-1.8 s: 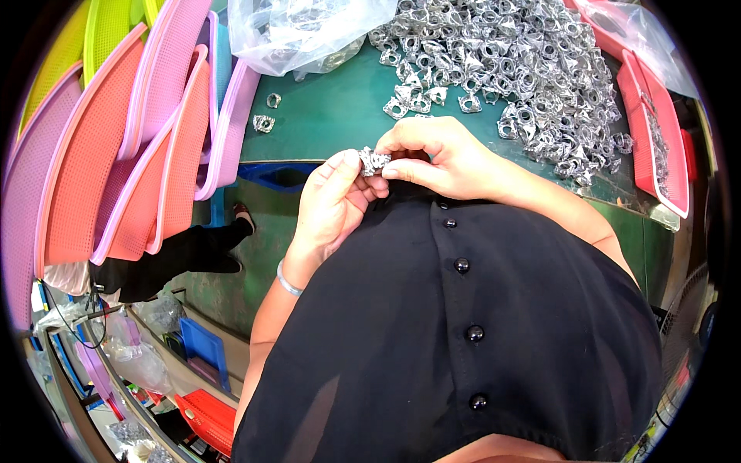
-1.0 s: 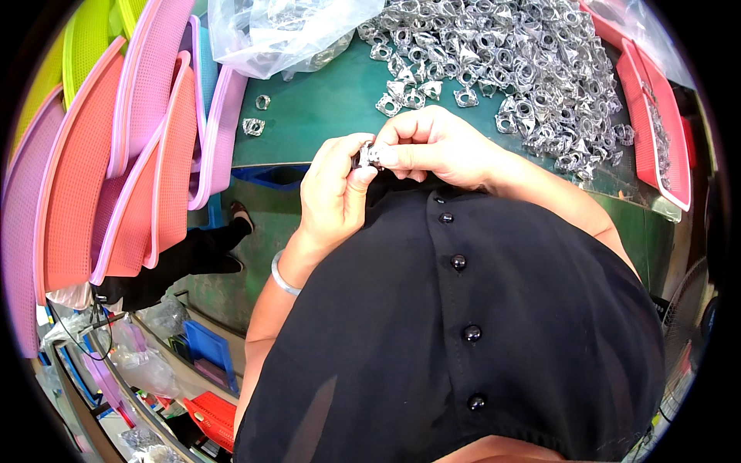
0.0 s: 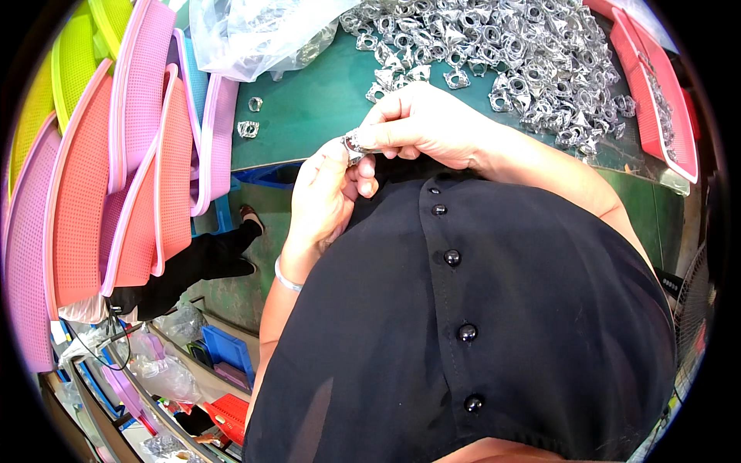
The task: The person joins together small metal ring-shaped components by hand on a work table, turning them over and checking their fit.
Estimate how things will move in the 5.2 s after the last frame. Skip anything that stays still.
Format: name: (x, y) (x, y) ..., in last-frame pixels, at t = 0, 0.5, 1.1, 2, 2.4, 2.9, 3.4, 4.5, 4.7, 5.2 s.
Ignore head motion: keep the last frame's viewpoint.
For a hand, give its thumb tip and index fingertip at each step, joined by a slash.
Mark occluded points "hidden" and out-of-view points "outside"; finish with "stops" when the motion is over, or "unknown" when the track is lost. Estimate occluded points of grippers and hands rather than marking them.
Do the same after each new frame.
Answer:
square silver metal ring component: (355, 147) (362, 151) (355, 140) (360, 143) (371, 147) (376, 150) (381, 158) (362, 143) (370, 142) (377, 146)
left hand: (335, 141)/(365, 145) (344, 137)/(374, 146) (334, 129)/(363, 135) (376, 152)/(360, 124) (387, 154)/(366, 124) (393, 161)/(370, 133) (398, 165)/(376, 140) (340, 137)/(376, 146) (344, 132)/(382, 146) (351, 127)/(394, 154)
right hand: (361, 138)/(365, 147) (356, 132)/(363, 144) (367, 141)/(357, 136) (371, 146)/(382, 152) (380, 147)/(392, 157) (382, 147)/(393, 160) (388, 152)/(398, 164) (395, 114)/(382, 108) (393, 144)/(371, 118) (400, 140)/(374, 125)

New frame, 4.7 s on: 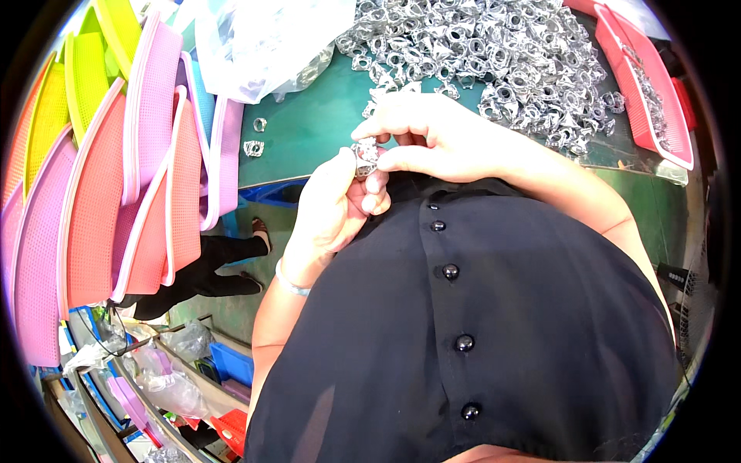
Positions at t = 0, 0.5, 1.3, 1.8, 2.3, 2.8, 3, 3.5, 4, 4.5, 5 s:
square silver metal ring component: (366, 156) (372, 160) (376, 158) (378, 157) (377, 153) (373, 153) (369, 158) (320, 200) (258, 262) (268, 267) (273, 271)
left hand: (341, 148)/(377, 160) (348, 144)/(389, 166) (346, 146)/(383, 176) (359, 154)/(374, 171) (366, 156)/(373, 154) (378, 161)/(371, 139) (376, 165)/(372, 143) (334, 212)/(316, 194) (267, 267)/(246, 264) (275, 270)/(263, 262) (281, 272)/(274, 268)
right hand: (386, 157)/(365, 134) (392, 153)/(368, 140) (378, 145)/(375, 151) (379, 139)/(368, 148) (378, 140)/(368, 143) (386, 154)/(386, 146) (389, 163)/(387, 151) (336, 194)/(331, 184) (265, 255)/(258, 252) (269, 264)/(267, 257) (273, 270)/(269, 261)

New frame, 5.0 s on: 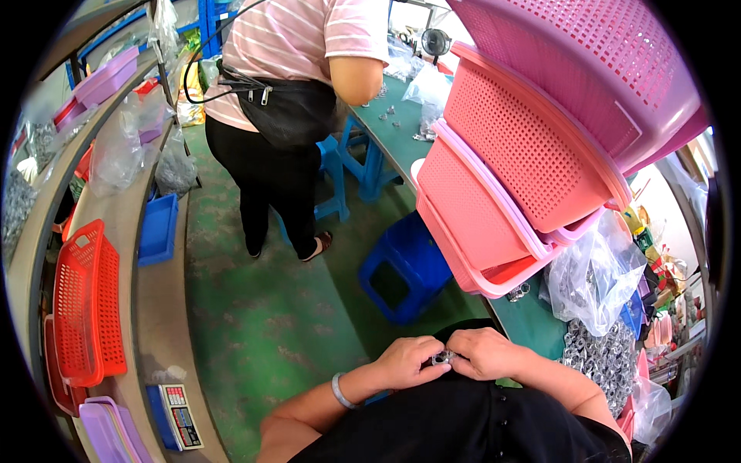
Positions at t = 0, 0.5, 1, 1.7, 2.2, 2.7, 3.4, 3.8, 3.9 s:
square silver metal ring component: (442, 358) (465, 376) (545, 381) (573, 387) (569, 388) (562, 386) (558, 378) (517, 360) (502, 357)
left hand: (444, 366)/(440, 355) (467, 386)/(461, 375) (545, 389)/(545, 382) (576, 385)/(566, 390) (565, 391)/(561, 388) (559, 390)/(552, 389) (549, 387)/(570, 365) (514, 368)/(526, 343) (504, 365)/(509, 341)
right hand: (452, 361)/(456, 353) (477, 383)/(479, 381) (551, 396)/(551, 385) (572, 395)/(578, 382) (570, 395)/(583, 384) (563, 394)/(572, 381) (568, 377)/(562, 370) (528, 355)/(514, 352) (514, 350)/(499, 348)

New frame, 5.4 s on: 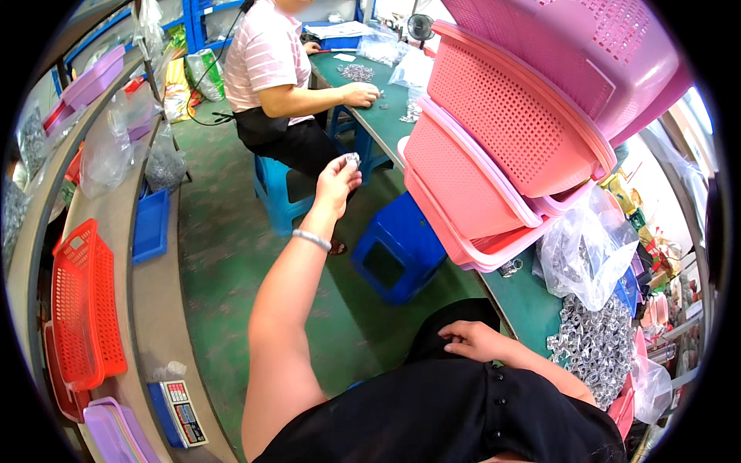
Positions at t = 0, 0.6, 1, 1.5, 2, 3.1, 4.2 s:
square silver metal ring component: (351, 160) (369, 124) hidden hidden hidden hidden hidden
square silver metal ring component: (551, 360) (551, 360) (551, 360) (551, 360) (548, 360) (567, 352) (570, 348)
left hand: (352, 163)/(353, 157) (379, 127)/(377, 124) (359, 107)/(361, 107) (339, 129)/(341, 132) (487, 340)/(489, 339) (556, 360)/(578, 336) (555, 355)/(584, 324)
right hand: (447, 350)/(442, 334) (493, 376)/(490, 362) (495, 383)/(495, 373) (535, 390)/(539, 380) (547, 364)/(548, 359) (563, 356)/(553, 352) (571, 356)/(564, 342)

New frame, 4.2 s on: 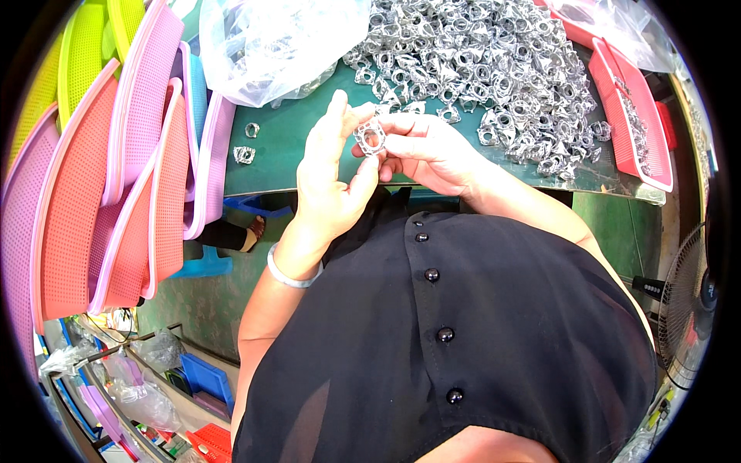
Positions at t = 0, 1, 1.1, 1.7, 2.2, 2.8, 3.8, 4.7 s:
square silver metal ring component: (369, 137) (359, 143) (360, 143) (358, 144) outside hidden hidden hidden
left hand: (371, 159)/(341, 93) (338, 140)/(357, 133) (337, 140)/(356, 134) (334, 143)/(355, 133) (318, 162)/(332, 152) (339, 169)/(353, 161) (351, 171)/(362, 165) (384, 148)/(390, 139)
right hand: (389, 137)/(360, 133) (376, 149)/(355, 102) (375, 149)/(355, 102) (372, 155)/(354, 103) outside (438, 69)/(425, 50) (441, 49)/(430, 38) (438, 59)/(445, 50)

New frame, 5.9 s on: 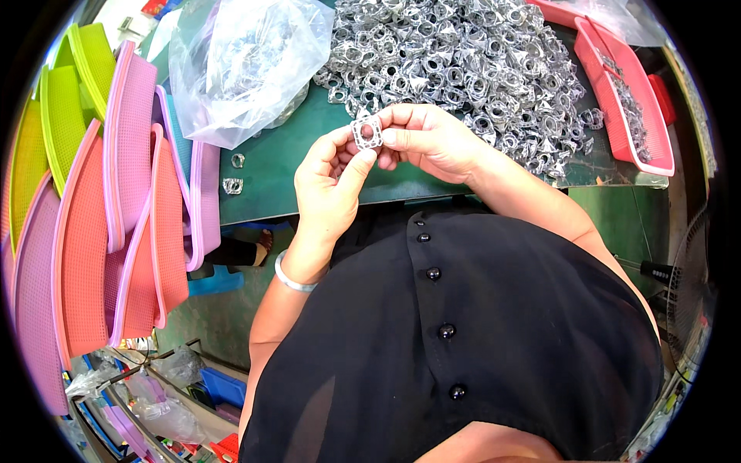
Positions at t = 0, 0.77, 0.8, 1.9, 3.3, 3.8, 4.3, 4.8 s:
square silver metal ring component: (367, 132) (369, 126) (369, 126) (369, 134) (371, 145) (337, 169) (358, 185) (339, 176)
left hand: (369, 152)/(364, 127) (373, 148)/(363, 126) (372, 148)/(362, 126) (371, 155)/(358, 129) (361, 153)/(353, 118) (320, 152)/(337, 138) (355, 143)/(370, 138) (369, 157)/(350, 128)
right hand: (385, 134)/(369, 134) (387, 132)/(365, 124) (388, 132)/(364, 124) (387, 143)/(362, 129) (393, 143)/(370, 101) (401, 129)/(391, 114) (392, 129)/(386, 118) (381, 158)/(363, 125)

